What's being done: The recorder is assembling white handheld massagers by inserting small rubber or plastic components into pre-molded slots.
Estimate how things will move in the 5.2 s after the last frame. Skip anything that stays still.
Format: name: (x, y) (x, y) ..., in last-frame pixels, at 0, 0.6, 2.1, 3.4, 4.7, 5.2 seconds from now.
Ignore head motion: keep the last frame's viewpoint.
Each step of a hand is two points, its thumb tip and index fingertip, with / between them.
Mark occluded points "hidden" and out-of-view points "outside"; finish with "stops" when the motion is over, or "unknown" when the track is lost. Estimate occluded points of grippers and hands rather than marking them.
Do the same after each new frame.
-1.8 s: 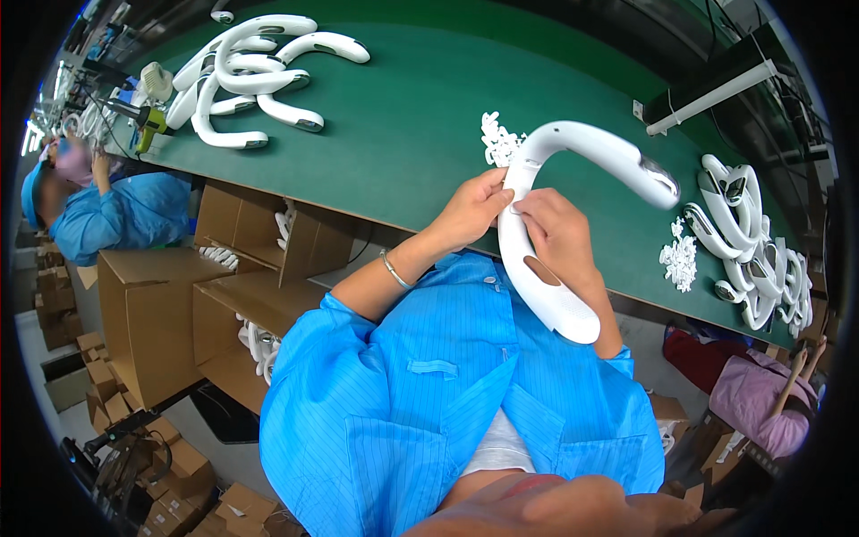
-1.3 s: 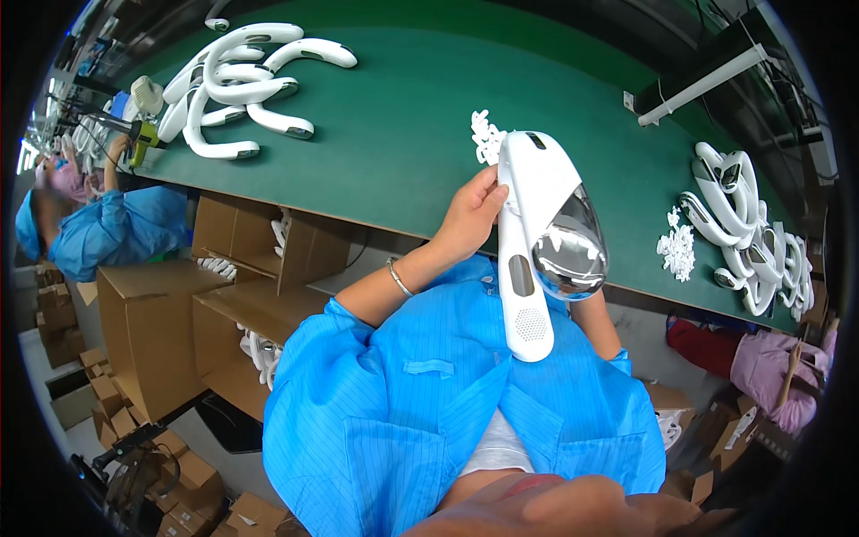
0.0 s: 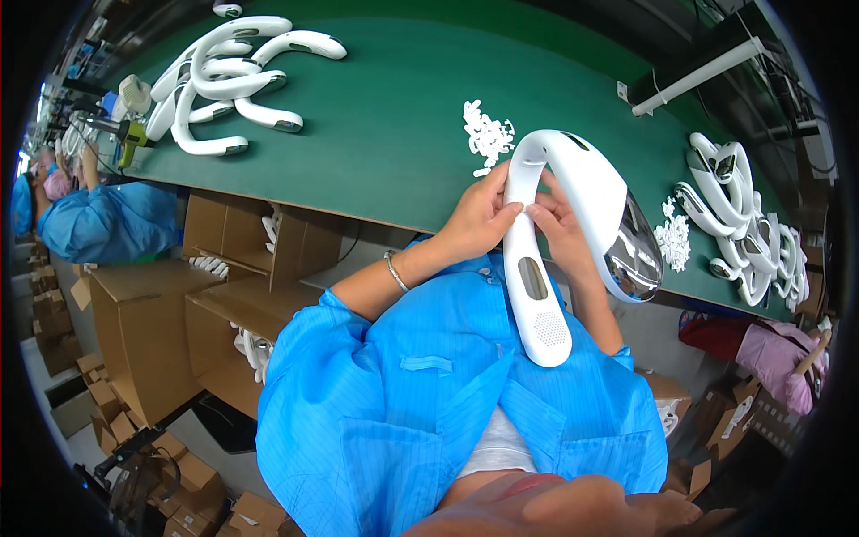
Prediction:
white U-shaped massager with chrome tips: (534, 145) (567, 159) (617, 168) (611, 174) hidden hidden
left hand: (519, 206)/(525, 161) (555, 215)/(556, 158) (609, 195)/(607, 168) (611, 193)/(617, 173) (394, 22)/(378, 11) outside
right hand: (530, 210)/(534, 174) (557, 213)/(561, 175) (631, 195)/(628, 183) (621, 206)/(624, 188) unknown

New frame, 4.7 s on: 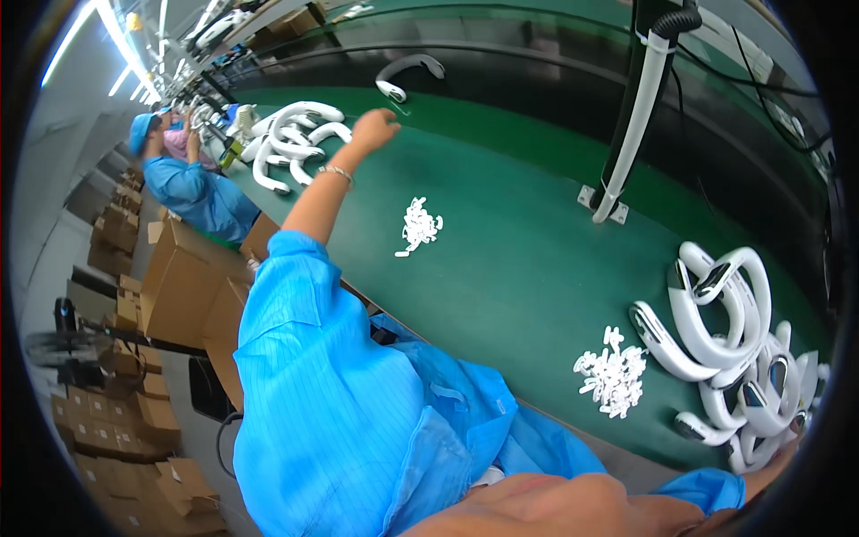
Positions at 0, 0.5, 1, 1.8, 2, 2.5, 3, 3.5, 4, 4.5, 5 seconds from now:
white U-shaped massager with chrome tips: (389, 72) (389, 72) (389, 74) (387, 195) (384, 225) (376, 208) (385, 215) (404, 233) (396, 204) (312, 169) (362, 181)
small white insert: hidden hidden hidden (504, 216) (479, 233) (457, 237) hidden hidden hidden hidden hidden
small white insert: hidden hidden hidden hidden hidden hidden hidden hidden hidden (454, 226) (421, 238)
left hand: (396, 126)/(390, 116) (401, 79)/(394, 76) (431, 105)/(433, 102) (476, 229)/(487, 240) (461, 268)/(489, 245) (459, 248)/(475, 237) (444, 244)/(469, 234) (430, 257)/(454, 235) (433, 258)/(454, 250) (387, 232)/(401, 231) (408, 250)/(426, 218)

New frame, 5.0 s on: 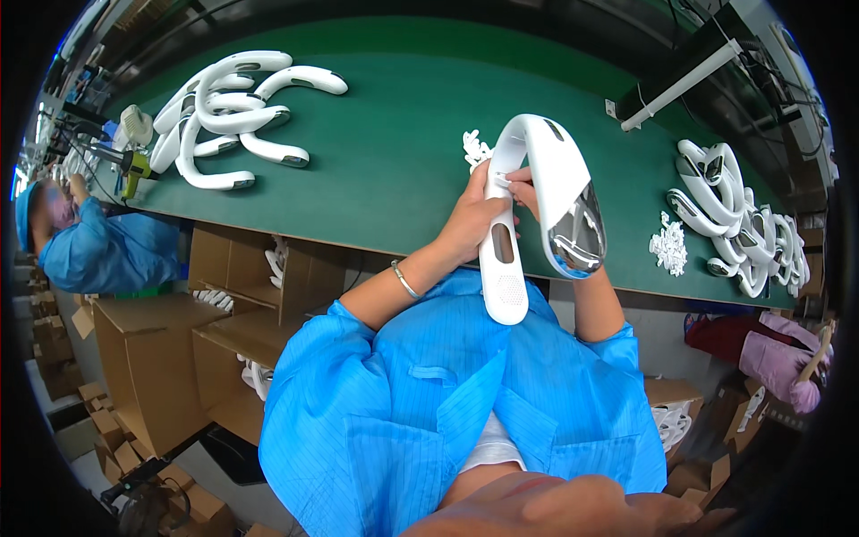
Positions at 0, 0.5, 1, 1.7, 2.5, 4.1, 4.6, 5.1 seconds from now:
white U-shaped massager with chrome tips: (518, 132) (529, 163) (556, 181) (783, 202) (779, 241) (759, 200) (759, 200) hidden
white U-shaped massager with chrome tips: (204, 90) (204, 90) (204, 90) (204, 90) (204, 90) (204, 90) (204, 90) (222, 79)
left hand: (508, 199)/(500, 158) (514, 192)/(509, 167) (533, 200)/(534, 179) (670, 193)/(673, 171) (557, 135)/(556, 119) (148, 87)/(150, 73) (317, 24)/(306, 4) (230, 93)/(224, 85)
right hand: (527, 181)/(521, 181) (521, 194)/(519, 183) (544, 202)/(545, 198) (749, 264)/(757, 257) (743, 244)/(755, 274) (485, 153)/(481, 142) (508, 135)/(501, 135) (528, 140)/(521, 131)

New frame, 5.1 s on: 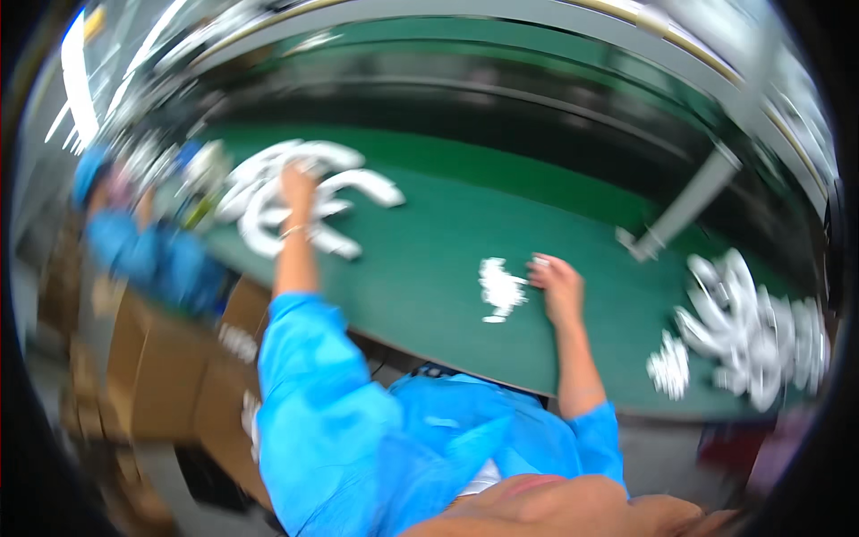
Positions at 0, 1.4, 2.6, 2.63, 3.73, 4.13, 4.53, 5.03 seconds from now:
white U-shaped massager with chrome tips: (285, 164) (510, 249) (516, 231) (516, 229) (532, 259) (527, 254) (552, 298) (573, 310)
small white insert: (541, 260) (534, 254) (533, 299) (535, 301) hidden hidden hidden hidden
left hand: (289, 177)/(285, 169) (510, 253)/(520, 260) (511, 304)/(515, 271) (511, 305)/(514, 273) (513, 305)/(523, 291) (512, 300)/(521, 292) (563, 318)/(566, 300) (586, 322)/(586, 308)
right hand: (538, 264)/(533, 256) (541, 258)/(537, 255) (539, 302)/(535, 293) (537, 307)/(533, 299) (519, 310)/(526, 281) (521, 312)/(522, 298) (614, 326)/(616, 317) (664, 320)/(665, 319)

